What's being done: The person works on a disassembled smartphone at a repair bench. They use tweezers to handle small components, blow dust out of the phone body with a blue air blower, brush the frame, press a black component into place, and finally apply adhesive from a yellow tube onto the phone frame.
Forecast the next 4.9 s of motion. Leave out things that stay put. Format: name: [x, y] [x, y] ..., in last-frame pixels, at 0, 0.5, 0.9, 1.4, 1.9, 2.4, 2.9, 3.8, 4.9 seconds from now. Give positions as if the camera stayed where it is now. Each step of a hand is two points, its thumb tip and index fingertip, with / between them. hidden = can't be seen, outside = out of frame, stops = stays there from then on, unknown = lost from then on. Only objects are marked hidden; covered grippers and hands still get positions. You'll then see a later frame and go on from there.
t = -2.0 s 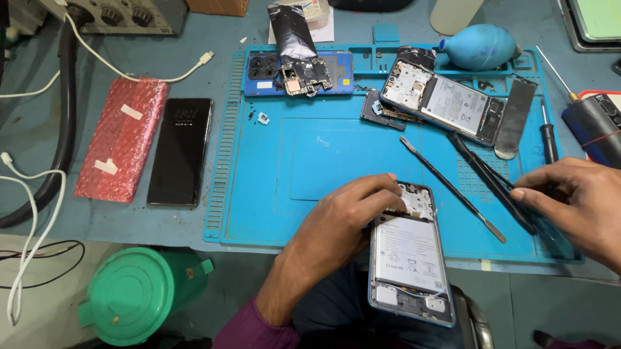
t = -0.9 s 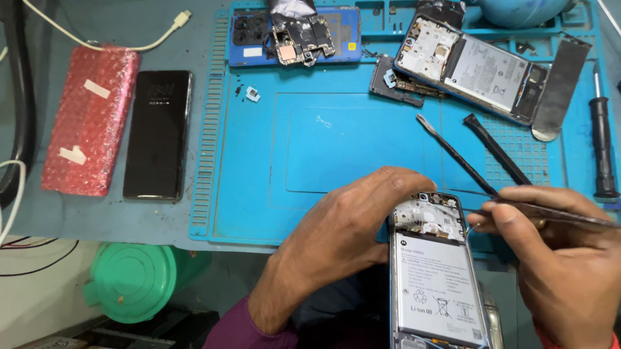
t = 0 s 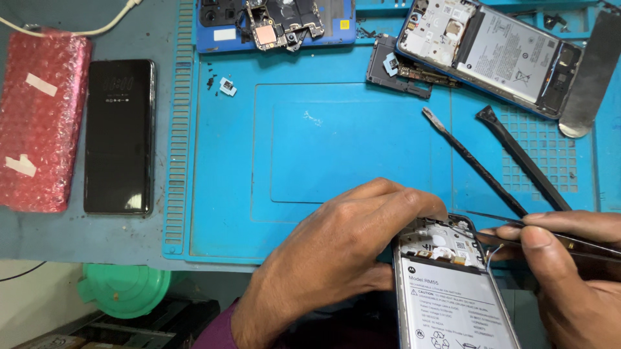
opened phone frame with white battery and loose antenna wire: [451, 302] [443, 301] [432, 305] [410, 304] [410, 303] [423, 292] [433, 291] [451, 315] [457, 307]
black tweezers: [553, 234] [563, 223] [544, 252] [508, 285] [504, 287] [518, 285] [579, 178] [468, 183] [479, 172]
left hand: [419, 284]/[440, 213] [408, 273]/[425, 215] [392, 263]/[407, 234] [376, 256]/[397, 235] [382, 261]/[398, 233] [391, 253]/[408, 222] [398, 245]/[415, 223] [410, 257]/[422, 231] [420, 254]/[430, 228]
right hand: [535, 233]/[537, 219] [514, 211]/[505, 206] [487, 231]/[485, 226] [464, 258]/[476, 241] [464, 257]/[464, 245] [475, 251]/[487, 233] outside/[578, 189] [459, 214]/[450, 198] [463, 203]/[464, 195]

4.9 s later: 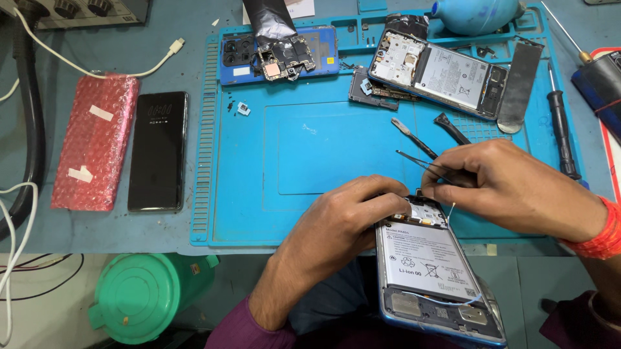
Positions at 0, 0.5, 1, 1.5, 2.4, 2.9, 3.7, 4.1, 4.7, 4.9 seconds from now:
opened phone frame with white battery and loose antenna wire: [427, 264] [428, 264] [417, 262] [393, 232] [394, 230] [394, 233] stops
black tweezers: [439, 172] [453, 156] outside outside [608, 182] [480, 158] [546, 137] [461, 182] [439, 200] [438, 204]
small black speaker component: [420, 193] [428, 181] [565, 130] [570, 156] hidden hidden hidden hidden hidden hidden
left hand: [399, 231]/[403, 209] [401, 232]/[406, 210] [395, 228]/[402, 206] [365, 204]/[381, 178] [356, 214]/[380, 186] [360, 214]/[379, 189] [358, 215]/[376, 191] stops
right hand: [428, 195]/[431, 191] [436, 184]/[440, 186] [578, 135]/[576, 131] [586, 165]/[586, 162] [537, 179]/[538, 174] [480, 165]/[494, 147] [487, 130]/[508, 117] [457, 174]/[479, 159] [437, 205]/[449, 200] [436, 208]/[446, 200]

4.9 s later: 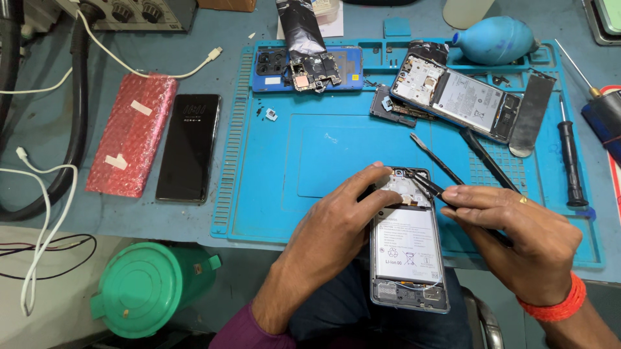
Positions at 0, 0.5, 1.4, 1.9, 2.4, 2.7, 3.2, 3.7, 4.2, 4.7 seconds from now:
black tweezers: [452, 204] [454, 202] [462, 192] [498, 174] [614, 176] [595, 192] [577, 201] [541, 194] [541, 194] hidden
blue rubber air blower: [496, 41] [496, 41] [496, 41] [496, 41] [496, 41] [496, 41] [496, 41] [487, 44] [485, 41] [460, 134]
tiny black square gasket: [408, 174] [409, 174] [419, 168] [451, 146] [503, 159] [503, 159] [503, 159] [503, 159] hidden hidden
right hand: [450, 215]/[460, 208] [454, 212]/[466, 209] [467, 204]/[489, 210] [502, 191]/[534, 197] [585, 181]/[583, 167] [594, 199]/[596, 196] [559, 178]/[567, 149] [492, 71]/[495, 12] [471, 70]/outside [433, 170]/[455, 98]

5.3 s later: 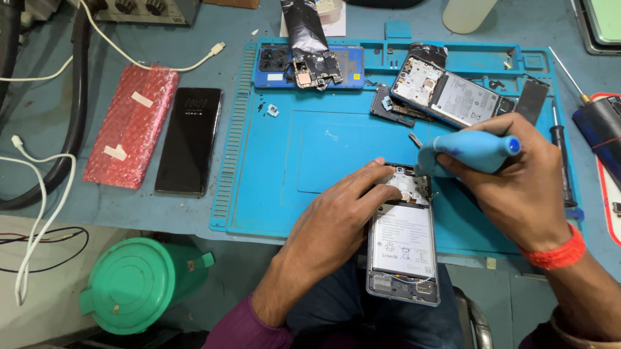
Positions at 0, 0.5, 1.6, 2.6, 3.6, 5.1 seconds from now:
blue rubber air blower: [470, 152] [464, 150] [476, 152] [473, 150] [450, 143] [447, 145]
right hand: [441, 159]/[465, 133] [443, 165]/[459, 127] [448, 158]/[461, 127] [451, 152]/[469, 120] [429, 160]/[443, 121] [426, 160]/[434, 123]

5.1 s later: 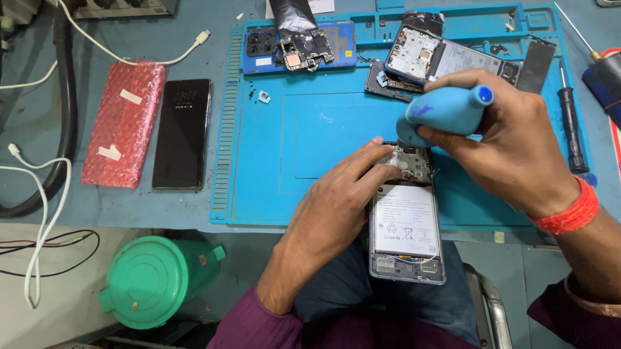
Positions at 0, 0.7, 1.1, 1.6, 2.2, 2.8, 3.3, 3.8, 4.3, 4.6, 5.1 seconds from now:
opened phone frame with white battery and loose antenna wire: [406, 214] [406, 213] [407, 214] [407, 214] [407, 213] [407, 213] [407, 212] [406, 213] [391, 179] [360, 179] [359, 178]
blue rubber air blower: [445, 112] [469, 115] [467, 120] [452, 116] [452, 117] [452, 113] [467, 113] [585, 116] [497, 154] [461, 175] [480, 174]
left hand: [375, 194]/[394, 171] [374, 196]/[394, 174] [374, 198]/[395, 175] [376, 198]/[396, 172] [376, 195]/[394, 172] [374, 195]/[394, 172] [377, 194]/[395, 173] [378, 196]/[395, 173] [359, 164]/[380, 144] [337, 174]/[354, 142] [317, 179]/[332, 133]
right hand: [426, 133]/[432, 92] [443, 132]/[455, 94] [437, 128]/[455, 94] [425, 129]/[437, 92] [426, 125]/[435, 96] [425, 125]/[434, 94] [440, 125]/[455, 92] [518, 139]/[602, 55] [459, 183]/[491, 125] [436, 196]/[461, 138] [453, 199]/[485, 143]

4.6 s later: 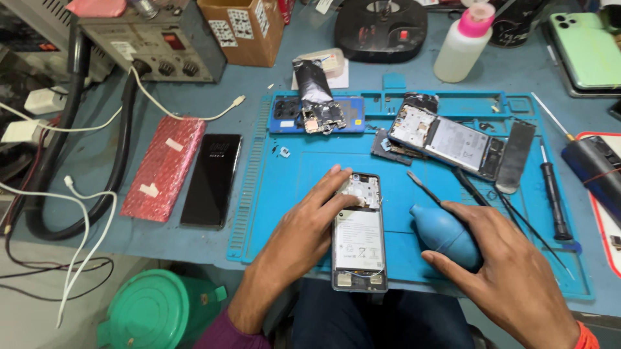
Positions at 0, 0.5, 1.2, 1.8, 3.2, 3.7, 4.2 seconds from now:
opened phone frame with white battery and loose antenna wire: [359, 233] [359, 231] [363, 223] [281, 213] [280, 219] stops
opened blue-edged phone frame with grey battery: [447, 141] [447, 141] [447, 141] [447, 141] [444, 138] [460, 113] [396, 237]
blue rubber air blower: [446, 238] [462, 238] [469, 239] [472, 248] hidden hidden [590, 209]
left hand: [339, 227]/[356, 200] [321, 229]/[336, 190] [382, 261]/[357, 190] [302, 243]/[271, 189] [302, 248]/[270, 198] [326, 245]/[282, 197] [343, 210]/[362, 169]
right hand: [429, 255]/[451, 203] [444, 258]/[471, 209] [447, 257]/[479, 206] [451, 265]/[481, 217] [446, 167]/[454, 115] [457, 155]/[482, 85] [385, 282]/[414, 231]

